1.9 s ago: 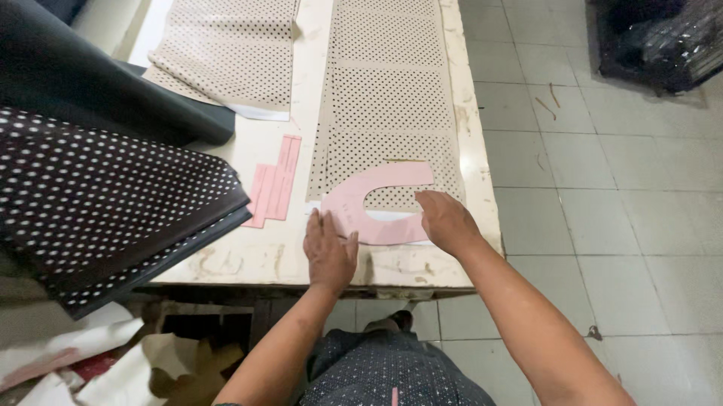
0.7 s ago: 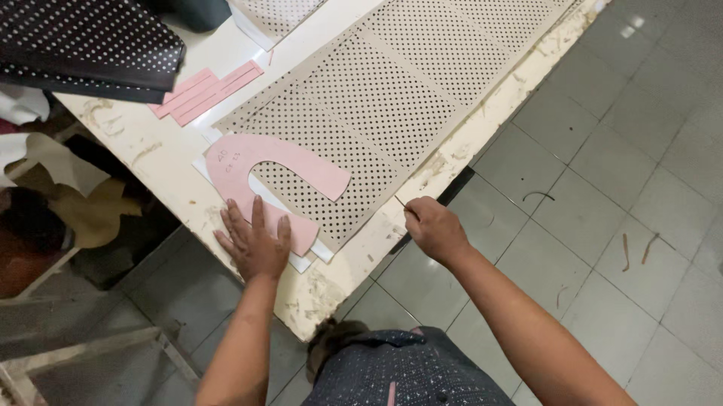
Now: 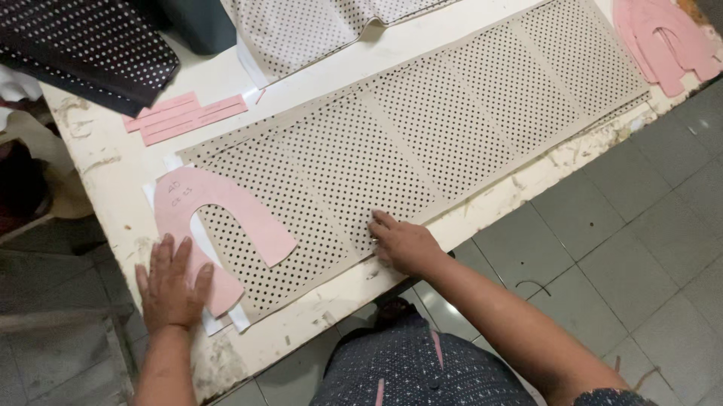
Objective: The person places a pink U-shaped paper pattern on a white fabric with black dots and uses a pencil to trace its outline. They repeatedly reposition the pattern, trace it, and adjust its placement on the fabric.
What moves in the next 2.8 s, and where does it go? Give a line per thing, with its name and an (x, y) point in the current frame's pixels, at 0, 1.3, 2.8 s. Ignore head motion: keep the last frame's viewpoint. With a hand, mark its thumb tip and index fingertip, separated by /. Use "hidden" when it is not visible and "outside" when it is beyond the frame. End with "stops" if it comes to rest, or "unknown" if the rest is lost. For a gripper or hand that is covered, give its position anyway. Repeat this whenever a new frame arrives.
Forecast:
pink U-shaped paper pattern: (190, 192) (301, 159) (437, 105)
left hand: (215, 261)/(187, 232) (361, 200)/(322, 205) (502, 171)/(476, 163)
right hand: (380, 253)/(371, 225) (511, 145)/(499, 121) (587, 71)/(584, 68)

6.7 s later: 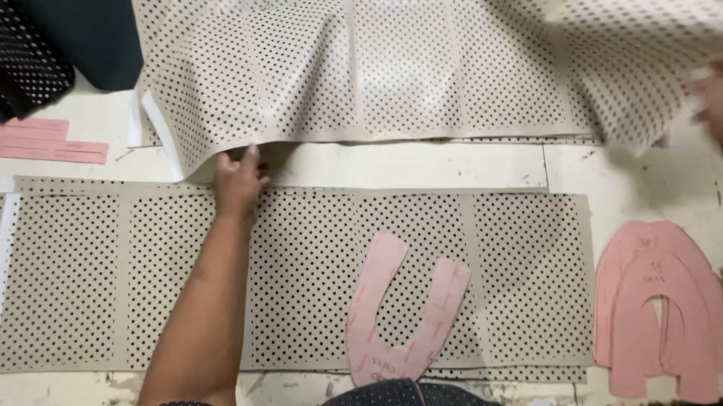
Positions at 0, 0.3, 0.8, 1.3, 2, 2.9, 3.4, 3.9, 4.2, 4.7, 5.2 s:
pink U-shaped paper pattern: (387, 359) (387, 359) (366, 358) (251, 317) (261, 299) (133, 308) stops
thin yellow pencil: hidden hidden hidden hidden (284, 299) (153, 297) (142, 310) (145, 309) hidden hidden hidden
creased dotted fabric sheet: (407, 73) (378, 86) stops
left hand: (254, 153)/(244, 151) (340, 304)/(326, 291) (321, 352)/(314, 329) (165, 396)/(161, 374) (27, 343)/outside (47, 343)/(35, 314) (49, 338)/(36, 308) (53, 339)/(36, 307) (55, 336)/(37, 303) (42, 338)/(27, 304) (41, 338)/(30, 305)
right hand: (621, 108)/(629, 100) (462, 317)/(467, 322) (413, 338)/(419, 311) (271, 322)/(281, 297) (264, 310)/(290, 283) (136, 305)/(161, 286) (133, 318)/(146, 291) (135, 321)/(148, 292) (123, 324)/(119, 299) (125, 324)/(107, 296) (128, 328)/(111, 293)

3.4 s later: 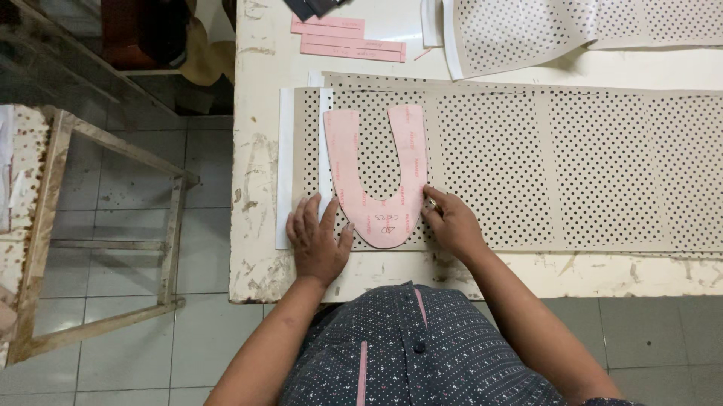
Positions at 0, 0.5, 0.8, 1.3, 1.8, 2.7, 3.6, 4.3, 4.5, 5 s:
pink U-shaped paper pattern: (383, 213) (387, 212) (387, 212) (392, 213) (393, 210) (396, 148) (383, 129) (386, 133) stops
thin yellow pencil: (429, 204) (431, 204) hidden hidden hidden (419, 170) (450, 204) (451, 239) stops
left hand: (349, 228)/(333, 201) (357, 228)/(336, 199) (356, 226)/(335, 196) (344, 227)/(329, 196) (343, 227)/(330, 198) (344, 230)/(332, 198) (345, 241)/(327, 201) (337, 241)/(331, 209) stops
right hand: (426, 211)/(427, 188) (426, 213)/(428, 190) (424, 213)/(413, 193) (430, 212)/(404, 189) (429, 217)/(405, 187) (397, 178)/(402, 174) (432, 209)/(436, 212) (442, 238)/(440, 225) (440, 240)/(436, 226) (434, 241)/(438, 226)

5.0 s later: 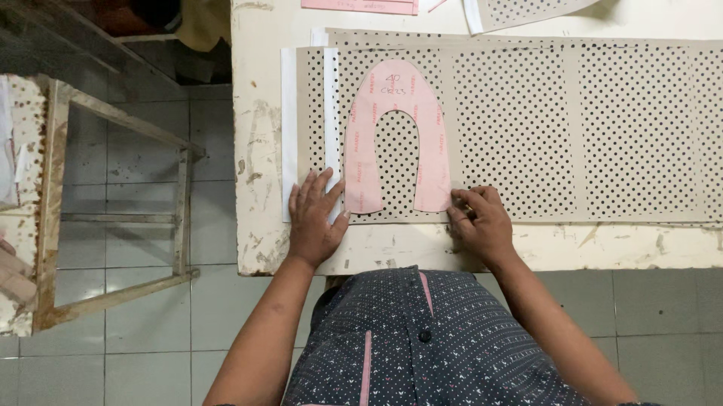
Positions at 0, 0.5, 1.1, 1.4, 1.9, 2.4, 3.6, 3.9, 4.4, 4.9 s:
right hand: (451, 210)/(455, 194) (452, 208)/(455, 194) (452, 208)/(454, 195) (452, 203)/(456, 189) (445, 214)/(452, 180) stops

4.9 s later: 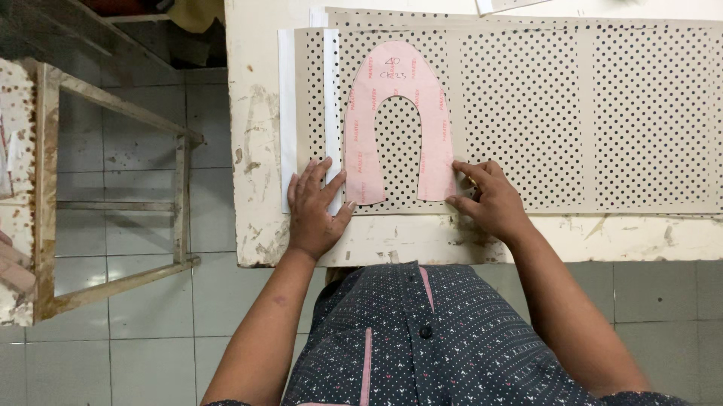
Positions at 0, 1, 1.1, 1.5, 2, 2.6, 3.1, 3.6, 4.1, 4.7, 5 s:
thin yellow pencil: hidden (472, 182) (472, 182) (471, 181) (469, 180) (466, 181) (465, 184) (465, 184) (459, 182) (395, 140) (336, 164)
left hand: (351, 206)/(344, 176) (350, 205)/(342, 173) (350, 205)/(342, 174) (350, 204)/(342, 174) (349, 205)/(342, 172) (349, 206)/(340, 172) (347, 206)/(338, 173) (347, 206)/(338, 172) (375, 187)/(361, 163) (428, 188)/(389, 152) (417, 186)/(397, 155)
right hand: (449, 201)/(455, 166) (456, 197)/(456, 175) (456, 198)/(456, 175) (456, 197)/(456, 174) (456, 197)/(455, 172) (456, 199)/(456, 170) (453, 200)/(453, 171) (454, 201)/(453, 171) (453, 199)/(453, 170) (402, 146)/(396, 140) (341, 159)/(348, 160)

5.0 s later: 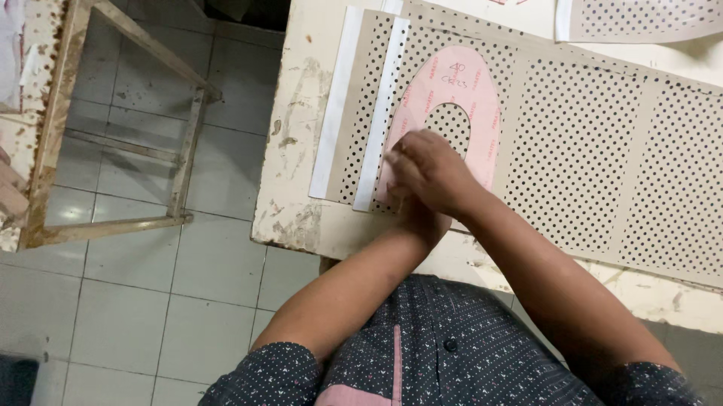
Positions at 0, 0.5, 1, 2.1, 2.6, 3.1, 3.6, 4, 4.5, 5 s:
pink U-shaped paper pattern: (452, 90) (450, 91) (452, 91) (448, 89) (442, 91) (442, 92) (440, 93) stops
thin yellow pencil: (391, 158) (452, 131) (379, 175) (387, 133) (442, 33) (487, 39) (500, 164) (489, 227) (481, 230) (453, 223)
left hand: (454, 195)/(441, 159) (458, 202)/(425, 154) (457, 191)/(444, 156) (463, 204)/(457, 157) (436, 195)/(458, 157) (447, 195)/(457, 153) (450, 202)/(454, 156) (449, 201)/(451, 155) (438, 197)/(449, 158) (437, 196)/(447, 156)
right hand: (399, 154)/(403, 157) (455, 136)/(448, 132) (373, 188)/(376, 184) (381, 135)/(380, 134) (414, 29)/(418, 34) (465, 40)/(469, 42) (489, 163)/(491, 162) (479, 227)/(482, 224) (471, 229)/(471, 226) (445, 227)/(443, 220)

